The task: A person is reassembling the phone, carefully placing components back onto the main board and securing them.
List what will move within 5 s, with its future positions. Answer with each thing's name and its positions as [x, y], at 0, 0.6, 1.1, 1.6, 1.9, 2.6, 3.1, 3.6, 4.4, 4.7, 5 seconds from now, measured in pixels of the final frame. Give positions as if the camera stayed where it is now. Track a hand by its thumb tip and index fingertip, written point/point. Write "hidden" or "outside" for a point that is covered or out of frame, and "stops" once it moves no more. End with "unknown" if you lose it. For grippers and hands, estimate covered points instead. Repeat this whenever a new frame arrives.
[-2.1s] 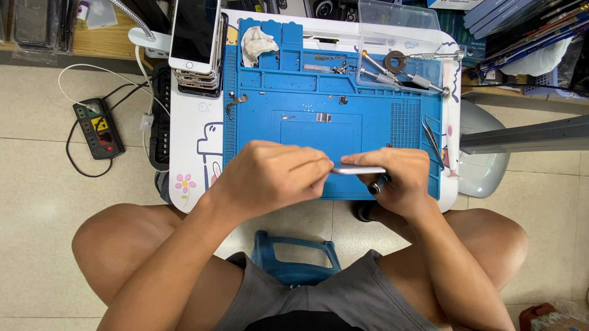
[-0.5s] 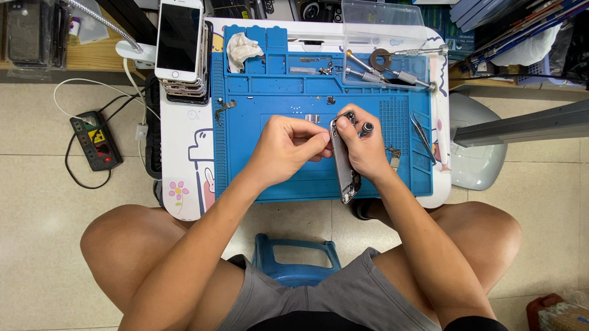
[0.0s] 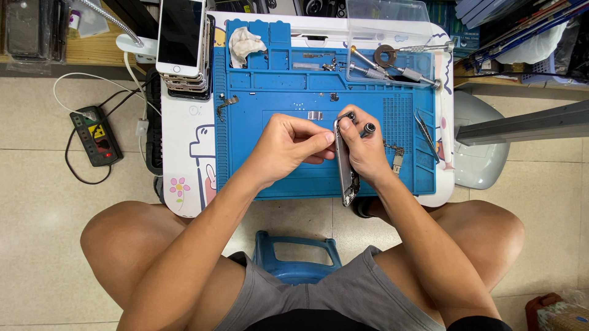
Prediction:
silver phone rear housing: [346, 162] [346, 164] [349, 156] [346, 166] [321, 167] [317, 162] [317, 162] [289, 184] [296, 193] [312, 170] [315, 158]
teal precision screwdriver: [367, 131] [369, 137] [382, 136] [363, 137] [321, 137] [370, 157] [410, 154] [471, 147] [452, 165] [480, 142] [480, 127]
left hand: [332, 139]/[337, 136] [331, 146]/[337, 143] [328, 137]/[335, 133] [289, 110]/[297, 105] [288, 121]/[295, 116] [331, 172]/[333, 167] [330, 158]/[339, 154] [276, 195]/[282, 175] [279, 204]/[273, 203] [293, 182]/[284, 181] [299, 174]/[289, 173]
right hand: [347, 115]/[346, 127] [343, 121]/[345, 133] [346, 116]/[353, 126] [338, 144]/[343, 150] [304, 152]/[312, 139] [324, 173]/[323, 175] [380, 144]/[365, 158] [500, 136]/[460, 137] [452, 171]/[452, 168] [475, 150]/[483, 148] [471, 132]/[489, 125]

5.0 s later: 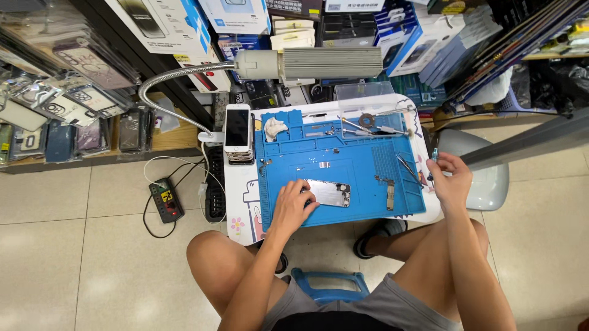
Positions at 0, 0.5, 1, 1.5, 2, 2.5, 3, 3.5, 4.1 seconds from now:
teal precision screwdriver: [434, 158] [432, 168] [416, 169] [417, 169] [419, 171] [441, 169] [455, 177] [433, 139] [403, 112]
left hand: [317, 204]/[310, 204] [323, 206]/[315, 203] [322, 207]/[316, 196] [320, 209]/[314, 199] [322, 210]/[315, 205] [327, 211]/[320, 205] [326, 209]/[321, 204] [324, 197]/[323, 186] [315, 173]/[319, 172]
right hand: [429, 162]/[440, 156] [424, 161]/[427, 158] [408, 168]/[413, 166] [408, 170]/[413, 167] [410, 170]/[413, 168] [441, 167]/[443, 163] [480, 173]/[466, 176] [440, 133]/[438, 133] [404, 111]/[404, 109]

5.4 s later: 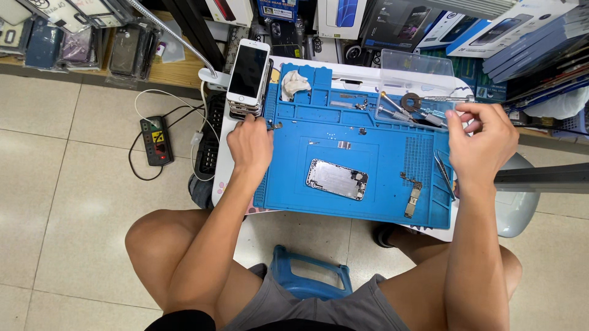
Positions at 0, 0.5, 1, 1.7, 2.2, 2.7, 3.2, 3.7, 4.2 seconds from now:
curved black tweezers: [444, 173] [444, 173] [444, 173] [441, 163] [453, 145] [388, 142] [383, 156] [381, 156] [397, 152]
tiny metal bracket: hidden hidden hidden [330, 122] [333, 139] [343, 134] [356, 140] [355, 140] [373, 136]
left hand: [273, 132]/[262, 131] [284, 123]/[289, 126] [284, 122]/[288, 118] [328, 124]/[333, 130] [333, 141]/[338, 147] [341, 136]/[345, 138] [352, 139]/[355, 141] [353, 140]/[358, 142] [344, 172]/[347, 143]
right hand: [450, 111]/[456, 109] [447, 116]/[447, 117] [456, 133]/[455, 133] [437, 163]/[446, 166] [444, 133]/[438, 130] [386, 143]/[383, 135] [368, 149]/[368, 143] [368, 149]/[367, 145] [386, 145]/[384, 139]

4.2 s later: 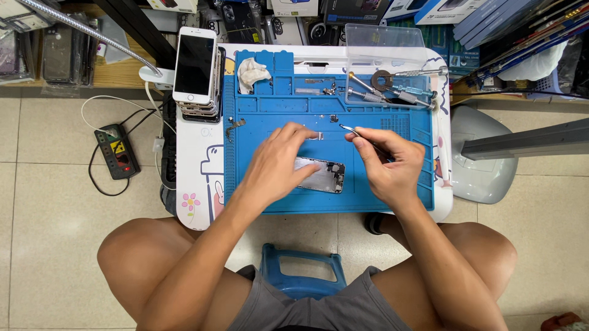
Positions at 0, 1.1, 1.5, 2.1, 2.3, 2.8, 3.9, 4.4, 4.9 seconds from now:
curved black tweezers: [368, 142] [316, 173] stops
tiny metal bracket: [341, 126] [298, 162] [296, 162] [296, 162] [295, 162] [295, 162] hidden hidden hidden
left hand: [316, 168]/[315, 135] [286, 192]/[286, 156] [290, 174]/[286, 160] [291, 160]/[288, 162] stops
right hand: [356, 134]/[352, 128] [310, 171]/[306, 168] [306, 171]/[304, 168] [306, 171]/[304, 168] [306, 171]/[303, 168] [309, 166]/[309, 164] stops

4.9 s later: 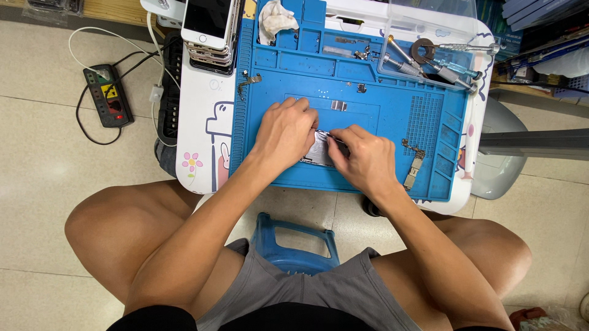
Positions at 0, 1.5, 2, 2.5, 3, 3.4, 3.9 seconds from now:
curved black tweezers: [339, 143] [335, 142] [335, 142] [336, 141] [331, 138] [328, 135] [352, 136]
right hand: [330, 137]/[331, 135] [329, 137]/[330, 135] [328, 137]/[329, 134] [329, 135]/[329, 134] [332, 135]/[331, 134] [333, 135]/[331, 133] [343, 129]/[344, 127]

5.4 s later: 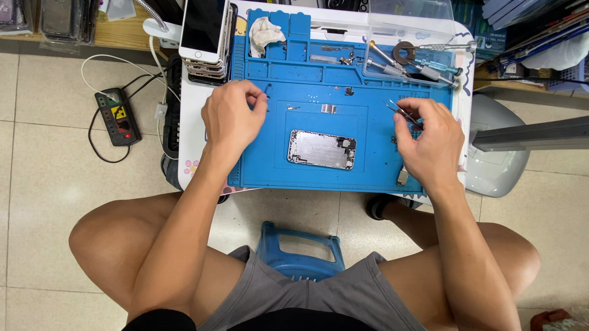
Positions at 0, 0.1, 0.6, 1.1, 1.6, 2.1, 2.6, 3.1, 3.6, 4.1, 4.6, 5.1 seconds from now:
curved black tweezers: [407, 115] [413, 112] [472, 108] [439, 110] [442, 127] stops
black flex cable: [265, 93] [284, 97] [310, 106] [331, 109] [335, 103] [336, 116] [324, 124] [301, 150] [295, 146] [297, 141] stops
left hand: [261, 97]/[258, 102] [277, 103]/[276, 105] [306, 112]/[309, 114] [327, 116]/[327, 116] [334, 110]/[334, 107] [335, 123]/[338, 121] [289, 100]/[288, 92] [270, 130]/[273, 121] [271, 141]/[273, 132] [298, 181]/[292, 149] [309, 178]/[293, 143] [309, 176]/[291, 141]
right hand: [399, 113]/[399, 104] [404, 111]/[405, 102] [470, 114]/[471, 108] [442, 116]/[448, 110] [346, 133]/[344, 126] [337, 131]/[338, 126] [332, 134]/[326, 130] [314, 136]/[309, 137] [309, 133]/[306, 132] stops

